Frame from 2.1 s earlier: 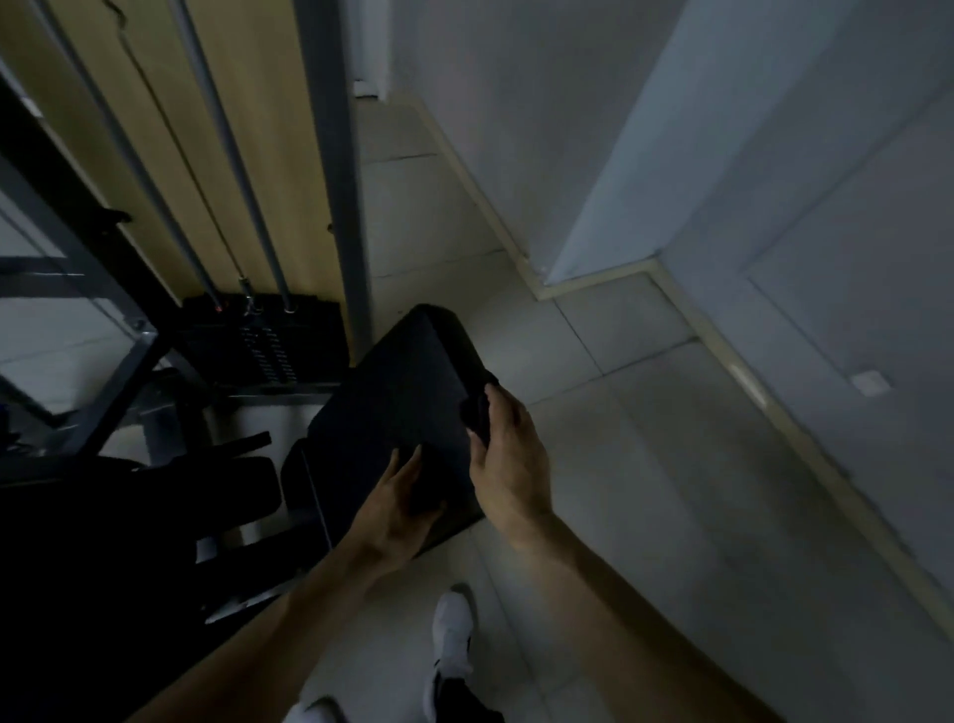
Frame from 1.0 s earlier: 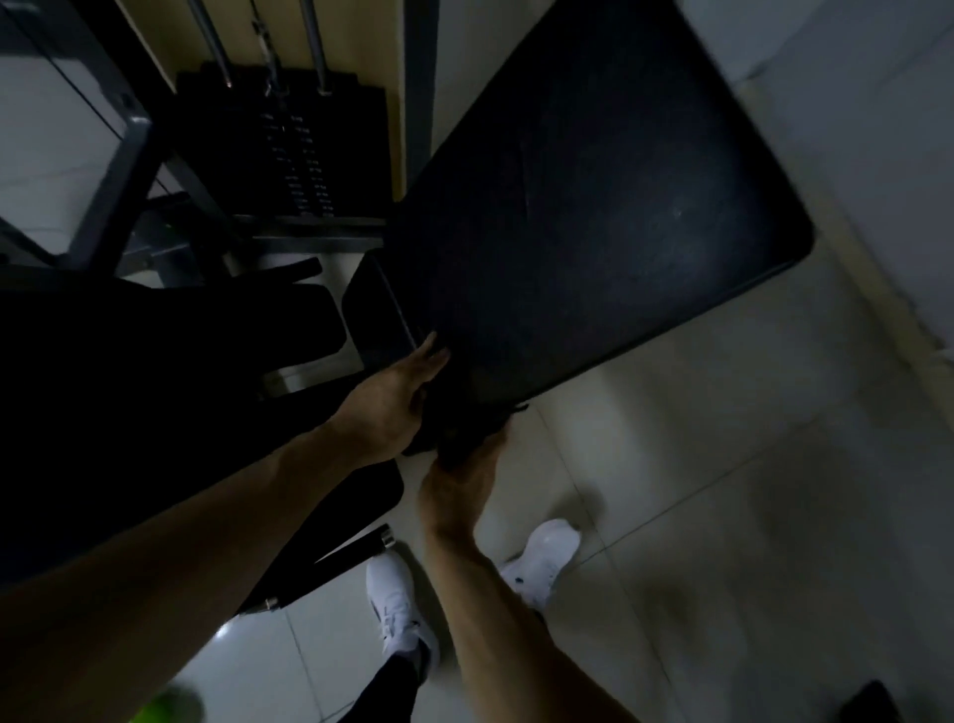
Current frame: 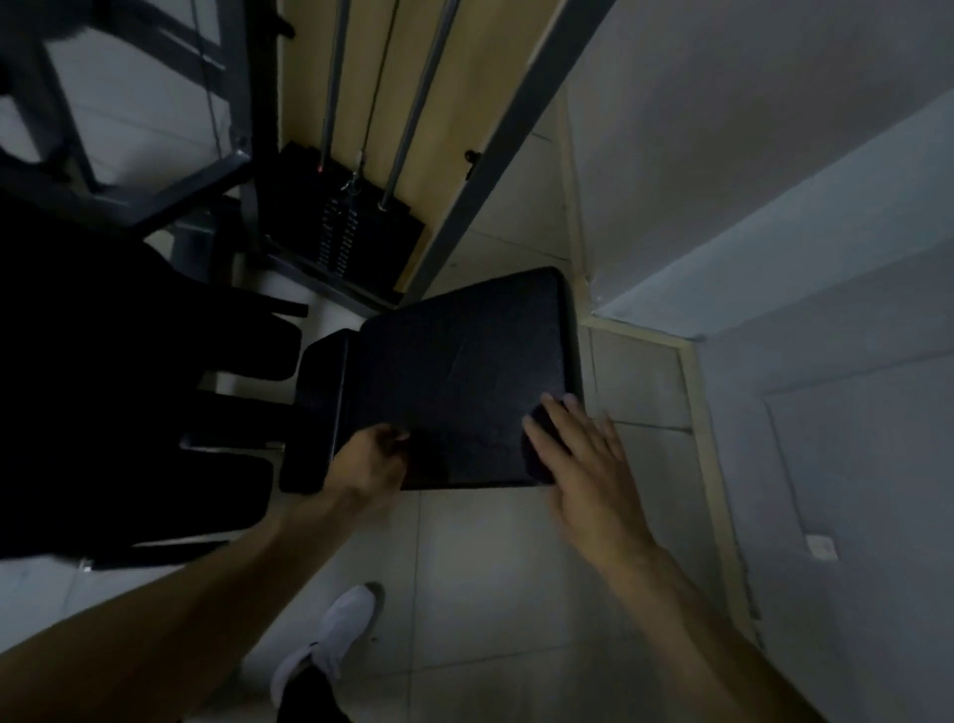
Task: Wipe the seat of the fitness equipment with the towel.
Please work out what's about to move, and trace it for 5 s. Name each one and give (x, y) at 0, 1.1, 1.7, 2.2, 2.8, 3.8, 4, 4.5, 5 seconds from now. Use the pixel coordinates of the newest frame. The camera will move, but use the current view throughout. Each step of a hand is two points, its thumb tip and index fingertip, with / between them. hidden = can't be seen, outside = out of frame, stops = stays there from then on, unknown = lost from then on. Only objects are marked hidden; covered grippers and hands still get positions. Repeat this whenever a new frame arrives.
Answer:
dark towel: (538, 444) (496, 382) (463, 406) (461, 394) (454, 381) (427, 396) (376, 483) (346, 497) (334, 503)
left hand: (403, 453)/(405, 436) (401, 467)/(393, 471) (400, 461)/(348, 433) (393, 464)/(351, 426) (388, 469)/(348, 427) (370, 488)/(337, 432) (343, 484)/(327, 430) (333, 468)/(314, 438) (333, 469)/(316, 440)
right hand: (548, 478)/(536, 417) (520, 393)/(494, 353) (485, 426)/(462, 380) (481, 430)/(455, 388) (473, 419)/(448, 370) (447, 425)/(421, 379) (404, 484)/(380, 462) (375, 495)/(351, 479) (357, 489)/(339, 486)

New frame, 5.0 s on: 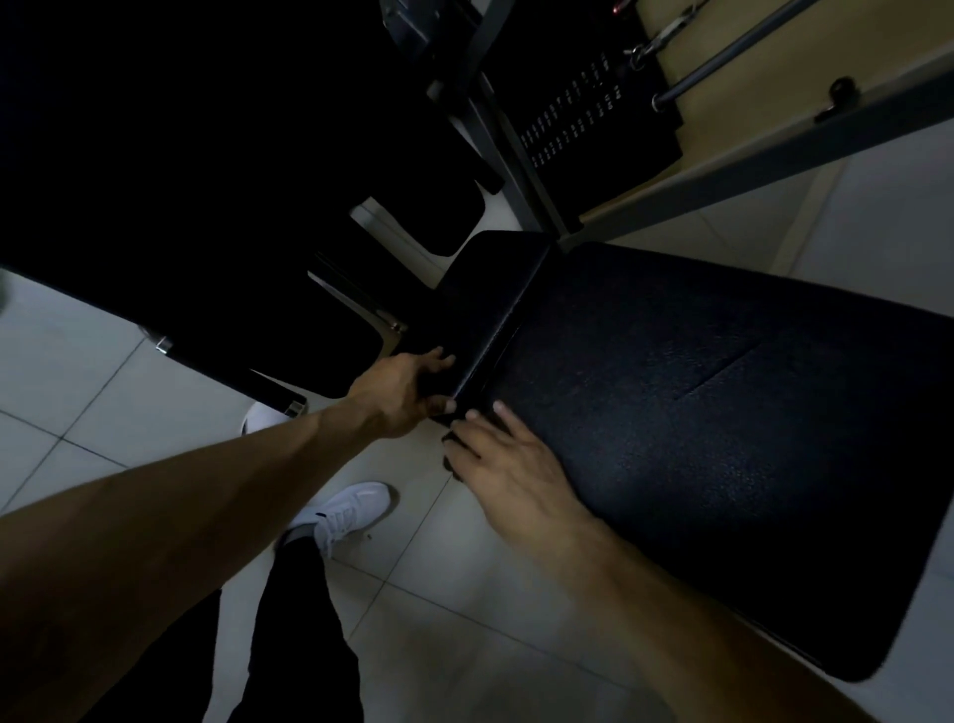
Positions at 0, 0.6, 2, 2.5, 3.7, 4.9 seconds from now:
dark towel: (452, 452) (472, 403) (548, 301) (515, 398) (580, 420) (558, 469)
left hand: (457, 400)/(450, 352) (425, 392)/(453, 355) (497, 330)/(490, 301) (482, 338)/(483, 309) (503, 387)/(487, 356) (463, 404)/(479, 387)
right hand: (491, 457)/(463, 432) (509, 394)/(480, 358) (599, 299)/(554, 266) (558, 404)/(503, 381) (628, 481)/(590, 448) (591, 499)/(555, 473)

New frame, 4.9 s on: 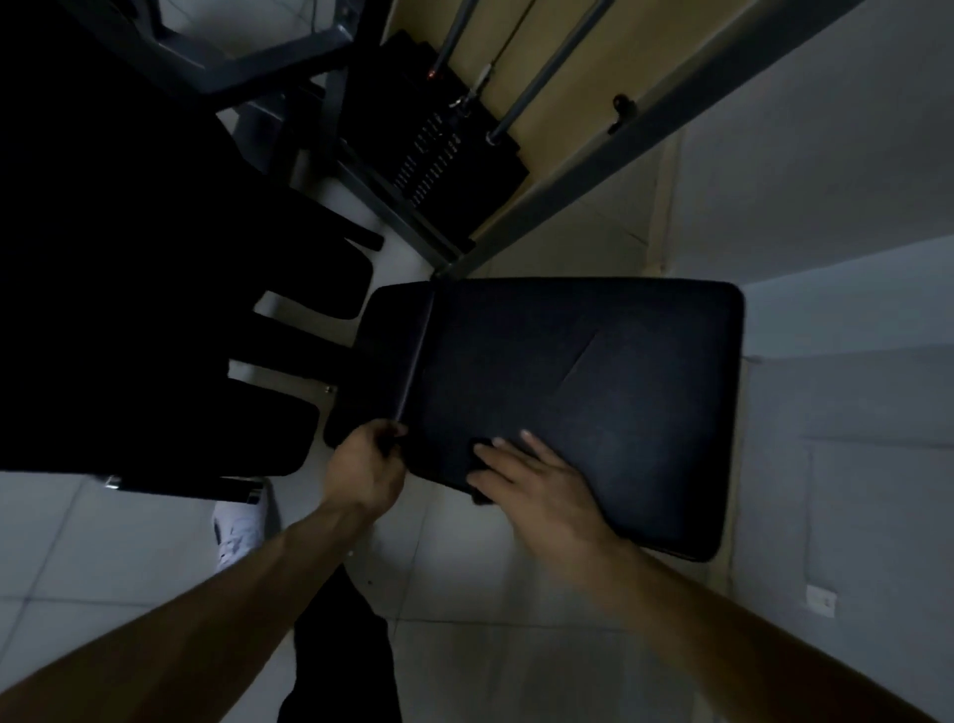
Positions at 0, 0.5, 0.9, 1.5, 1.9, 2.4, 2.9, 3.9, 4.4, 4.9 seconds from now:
dark towel: (483, 477) (413, 378) (423, 284) (360, 305) (370, 305) (373, 312) (394, 307) (420, 333) (418, 313) (413, 306)
left hand: (395, 449)/(405, 430) (353, 414)/(359, 406) (369, 374)/(354, 366) (362, 385)/(351, 376) (374, 395)/(355, 368) (384, 401)/(349, 381) (387, 401)/(356, 385) (385, 401)/(359, 395) (371, 405)/(352, 409) (361, 436)/(344, 430)
right hand: (514, 492)/(482, 481) (437, 382)/(410, 373) (422, 282)/(419, 277) (375, 331)/(355, 321) (384, 322)/(365, 317) (391, 313)/(365, 309) (406, 326)/(375, 320) (438, 345)/(402, 347) (425, 311)/(402, 304) (408, 312)/(394, 300)

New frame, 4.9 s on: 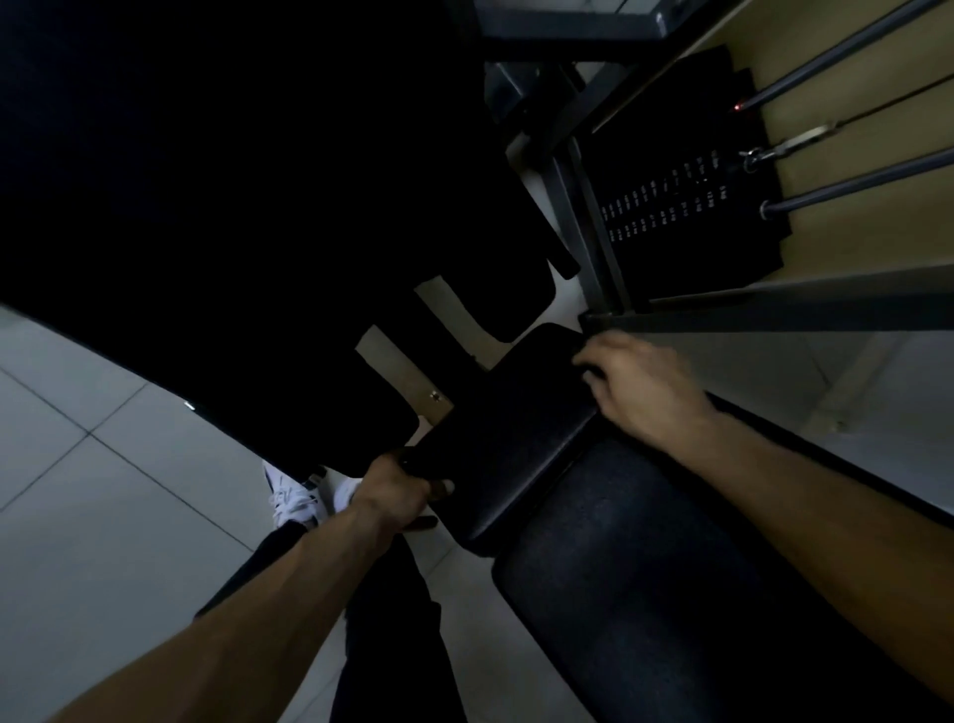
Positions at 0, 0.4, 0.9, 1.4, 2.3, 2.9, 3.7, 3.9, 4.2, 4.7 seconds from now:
dark towel: (589, 373) (482, 423) (466, 388) (461, 379) (402, 467) (422, 437) (429, 490) (466, 525) (419, 461) (429, 497)
left hand: (450, 485)/(434, 464) (451, 482)/(418, 458) (452, 484)/(432, 471) (453, 482)/(424, 467) (388, 497)/(407, 481) (383, 486)/(412, 492) (371, 473)/(423, 494) (411, 508)/(433, 493) (412, 527)/(429, 492) (407, 507)/(427, 488)
right hand: (580, 377)/(568, 353) (489, 419)/(473, 397) (473, 391)/(455, 377) (464, 383)/(462, 366) (407, 467)/(396, 456) (425, 439)/(416, 420) (427, 493)/(403, 480) (469, 528)/(438, 521) (425, 461)/(404, 452) (435, 497)/(407, 494)

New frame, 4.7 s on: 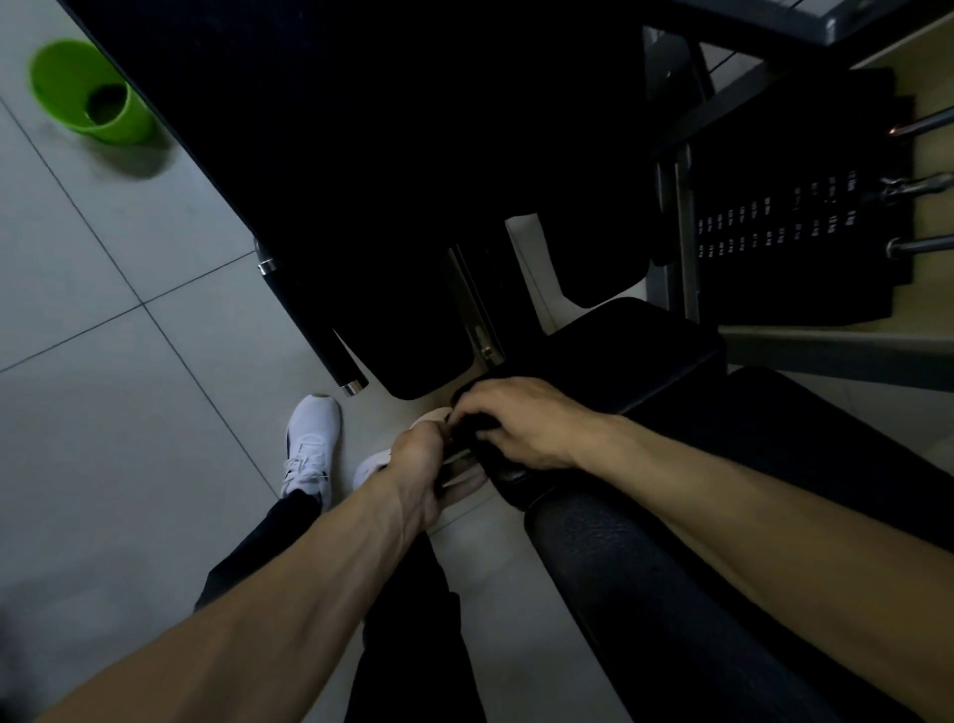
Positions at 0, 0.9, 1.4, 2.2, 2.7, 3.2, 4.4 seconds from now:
dark towel: (474, 429) (506, 475) (699, 342) (579, 349) (606, 316) (615, 308) (714, 347)
left hand: (447, 435)/(471, 424) (458, 400)/(484, 418) (506, 409)/(508, 408) (462, 348)/(474, 373) (479, 413)/(476, 402) (565, 378)/(540, 355) (474, 423)/(482, 410)
right hand: (480, 431)/(452, 420) (523, 472)/(485, 463) (708, 350)/(678, 329) (596, 369)/(571, 336) (610, 333)/(588, 312) (626, 319)/(610, 297) (706, 396)/(699, 355)

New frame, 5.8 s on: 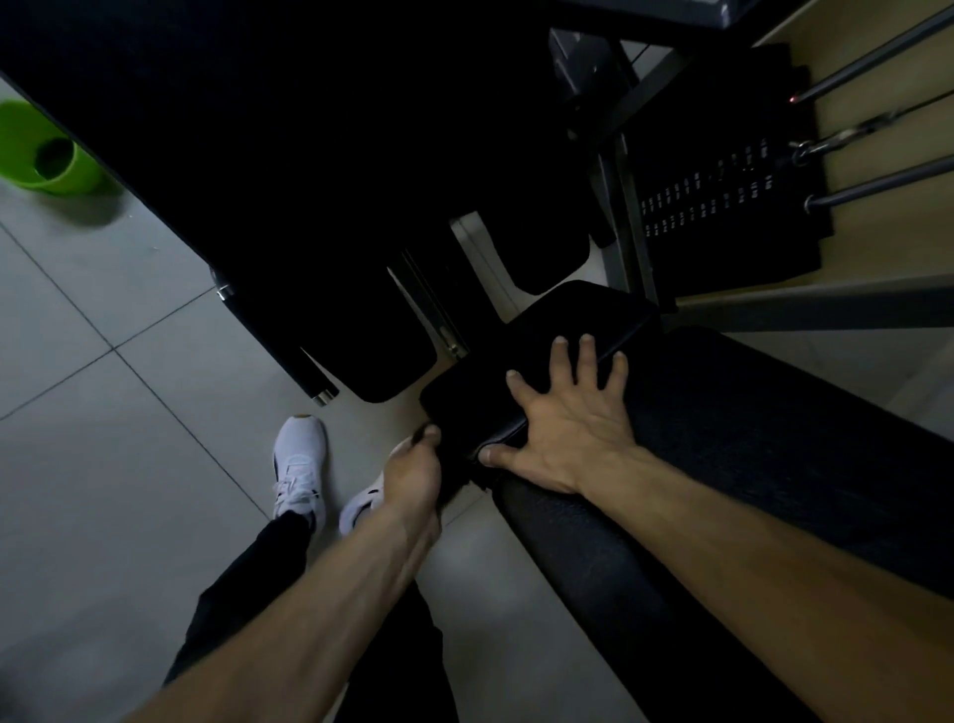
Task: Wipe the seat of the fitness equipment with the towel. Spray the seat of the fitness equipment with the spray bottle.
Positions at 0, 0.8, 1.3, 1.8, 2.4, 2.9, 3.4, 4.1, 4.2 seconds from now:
dark towel: (456, 471) (463, 494) (501, 450) (522, 404) (541, 364) (572, 296) hidden hidden hidden
left hand: (436, 429)/(451, 431) (449, 459)/(466, 454) (451, 432)/(463, 436) (465, 404)/(479, 409) (405, 384)/(435, 403) (575, 203)/(596, 300) unknown
right hand: (482, 449)/(515, 365) (493, 415)/(480, 384) (541, 433)/(502, 423) (554, 400)/(519, 382) (496, 362)/(485, 350) (589, 243)/(599, 206) unknown

